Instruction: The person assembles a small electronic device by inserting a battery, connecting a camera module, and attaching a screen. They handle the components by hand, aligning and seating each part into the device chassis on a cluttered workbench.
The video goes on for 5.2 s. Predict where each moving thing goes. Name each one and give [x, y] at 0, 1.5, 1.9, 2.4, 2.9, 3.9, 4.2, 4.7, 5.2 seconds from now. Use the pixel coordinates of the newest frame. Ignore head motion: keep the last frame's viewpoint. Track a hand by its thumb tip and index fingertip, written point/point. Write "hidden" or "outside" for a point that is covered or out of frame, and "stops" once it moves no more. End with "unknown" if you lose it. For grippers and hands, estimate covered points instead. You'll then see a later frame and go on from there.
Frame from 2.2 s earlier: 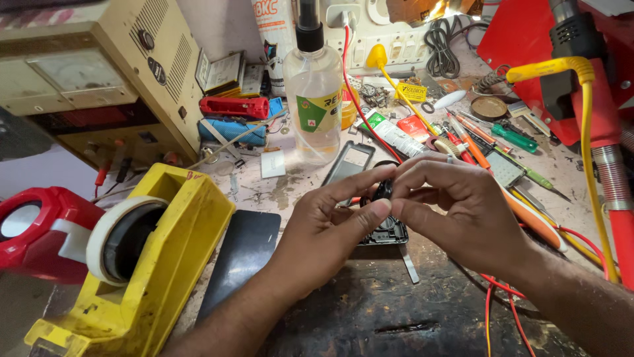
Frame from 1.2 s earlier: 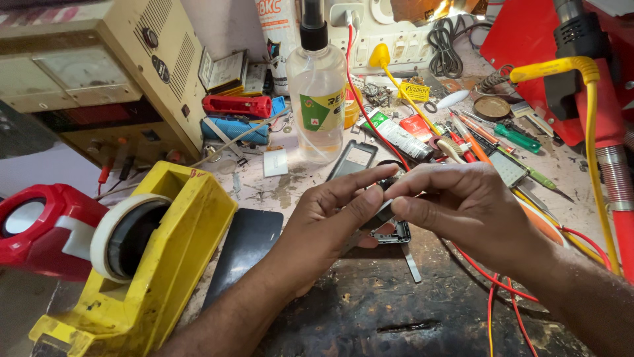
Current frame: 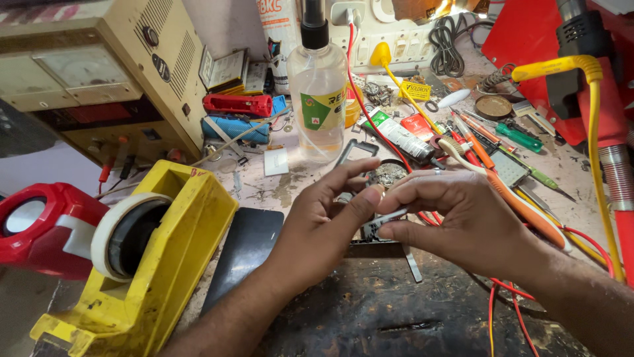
small LCD screen with attached keypad circuit board: [386, 215] [389, 223] [388, 194] [390, 191] [400, 209] [388, 200] stops
left hand: [374, 198]/[376, 167] [391, 229]/[365, 149] [378, 236]/[360, 146] [388, 227]/[366, 171] [394, 239]/[379, 183] [395, 237]/[381, 162] [376, 203]/[374, 165] [370, 196]/[368, 161] [377, 222]/[370, 159]
right hand: [389, 234]/[384, 214] [402, 211]/[389, 202] [414, 190]/[408, 174] [412, 193]/[402, 173] [399, 202]/[397, 174] [387, 254]/[375, 199] [384, 252]/[373, 196] [380, 248]/[374, 194] [382, 244]/[384, 181]

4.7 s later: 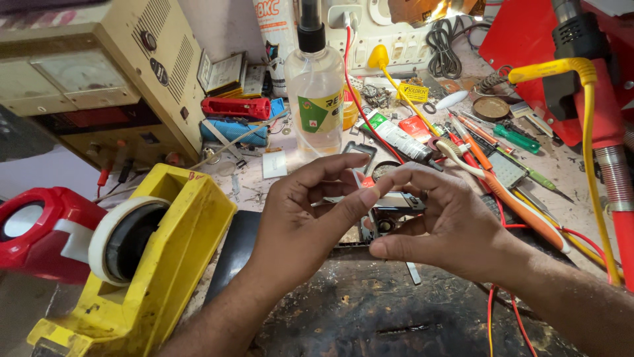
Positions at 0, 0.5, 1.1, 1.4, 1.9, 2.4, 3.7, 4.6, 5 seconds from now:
left hand: [369, 198]/[366, 163] [375, 224]/[367, 161] [373, 217]/[365, 161] [373, 213]/[363, 159] [373, 210]/[360, 154] [376, 212]/[355, 148] [377, 227]/[364, 167] [371, 226]/[366, 166] [360, 220]/[359, 163]
right hand: [379, 249]/[373, 196] [381, 245]/[382, 183] [380, 245]/[381, 173] [379, 243]/[381, 170] [378, 240]/[377, 169] [378, 236]/[379, 164] [400, 218]/[381, 157] [389, 234]/[371, 178] [400, 213]/[382, 169]

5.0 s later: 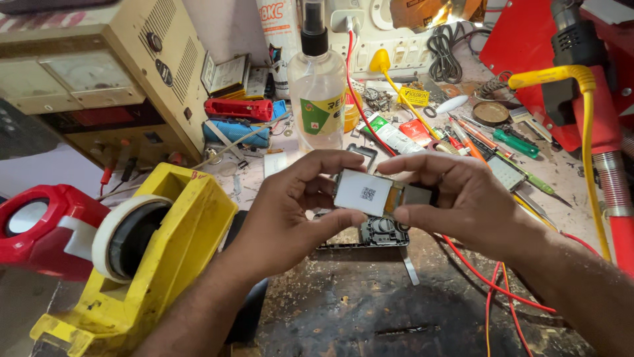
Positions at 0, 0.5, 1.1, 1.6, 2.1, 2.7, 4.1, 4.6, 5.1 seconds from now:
small LCD screen with attached keypad circuit board: [381, 196] [388, 202] [388, 208] [382, 212] [380, 216] [379, 209] [391, 220] [389, 218] [402, 227]
left hand: [360, 222]/[360, 165] [367, 224]/[366, 178] [367, 235]/[363, 182] [372, 235]/[360, 198] [373, 240]/[368, 196] [367, 235]/[369, 187] [385, 238]/[386, 174] [379, 231]/[377, 170] [396, 241]/[394, 179]
right hand: [400, 216]/[383, 171] [407, 181]/[382, 178] [399, 186]/[378, 166] [409, 205]/[379, 160] [395, 217]/[381, 166] [391, 212]/[375, 174] [395, 207]/[392, 202] [400, 211]/[380, 186] [392, 179]/[396, 201]

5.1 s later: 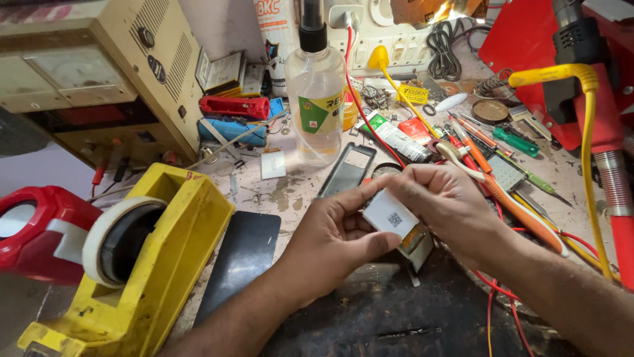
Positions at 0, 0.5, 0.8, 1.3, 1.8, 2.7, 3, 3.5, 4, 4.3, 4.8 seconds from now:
small LCD screen with attached keypad circuit board: [401, 226] [380, 201] [387, 199] [370, 209] [391, 187] [385, 211] [373, 224] [392, 186] stops
black phone chassis: [384, 239] [384, 239] [384, 239] [384, 239] [384, 239] [384, 239] [348, 244] [382, 192] [383, 191] stops
left hand: [395, 240]/[393, 178] [371, 217]/[363, 173] [373, 220]/[362, 164] [390, 238]/[361, 142] [343, 183]/[347, 166] [304, 202]/[312, 182] [326, 267]/[319, 215] [354, 214]/[351, 154] [357, 211]/[352, 154] [358, 213]/[354, 153] [362, 207]/[356, 148]
right hand: [391, 178]/[394, 200] [377, 228]/[370, 185] [381, 220]/[385, 183] [378, 241]/[368, 204] [389, 217]/[397, 172] [383, 237]/[376, 200] [372, 247]/[367, 207] [393, 213]/[394, 171] stops

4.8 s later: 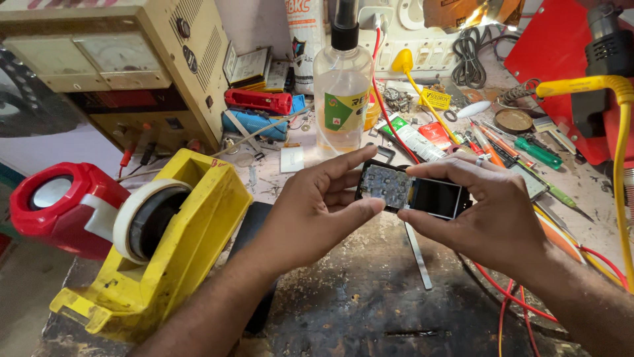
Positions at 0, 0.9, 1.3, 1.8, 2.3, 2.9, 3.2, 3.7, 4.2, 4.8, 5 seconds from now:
small LCD screen with attached keypad circuit board: [410, 191] [418, 191] [417, 192] [421, 192] [418, 196] [412, 204] [412, 200] [424, 194] stops
black phone chassis: [407, 192] [417, 189] [416, 190] [420, 191] [416, 193] [410, 201] [410, 197] [423, 191] [426, 191] stops
left hand: [378, 208]/[374, 149] [379, 199]/[373, 144] [382, 202]/[372, 150] [384, 204]/[376, 148] [382, 200]/[374, 150] [376, 194]/[370, 160] [385, 205]/[370, 158] [385, 206]/[371, 156] [391, 213]/[376, 151] [392, 216]/[382, 154] [395, 224]/[384, 152]
right hand: [408, 219]/[415, 174] [413, 216]/[426, 174] [412, 215]/[426, 173] [415, 216]/[428, 173] [410, 218]/[426, 177] [402, 227]/[417, 184] [404, 221]/[418, 181] [414, 222]/[433, 173] [414, 217]/[436, 170] [417, 222]/[429, 174] [420, 221]/[429, 174]

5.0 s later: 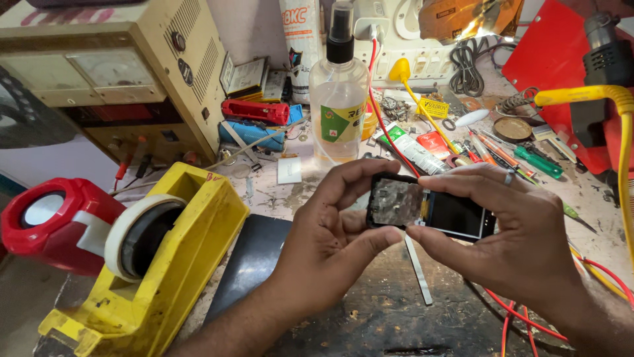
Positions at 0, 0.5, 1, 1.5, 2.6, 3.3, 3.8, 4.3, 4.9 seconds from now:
small LCD screen with attached keypad circuit board: [426, 208] [430, 215] [429, 212] [424, 214] [418, 214] [415, 212] [407, 211] [406, 215] [403, 218]
black phone chassis: [426, 208] [429, 214] [429, 211] [424, 212] [417, 212] [415, 211] [407, 210] [405, 215] [402, 218]
left hand: [394, 236]/[382, 162] [407, 256]/[396, 170] [394, 241]/[385, 163] [394, 235]/[382, 161] [382, 224]/[384, 165] [378, 218]/[373, 160] [369, 213]/[370, 165] [378, 208]/[373, 191] [372, 203]/[381, 186]
right hand: [419, 232]/[428, 184] [426, 240]/[429, 188] [429, 239]/[431, 184] [420, 240]/[427, 188] [413, 240]/[425, 189] [409, 238]/[422, 188] [403, 243]/[412, 187] [404, 242]/[410, 193] [402, 246]/[408, 195]

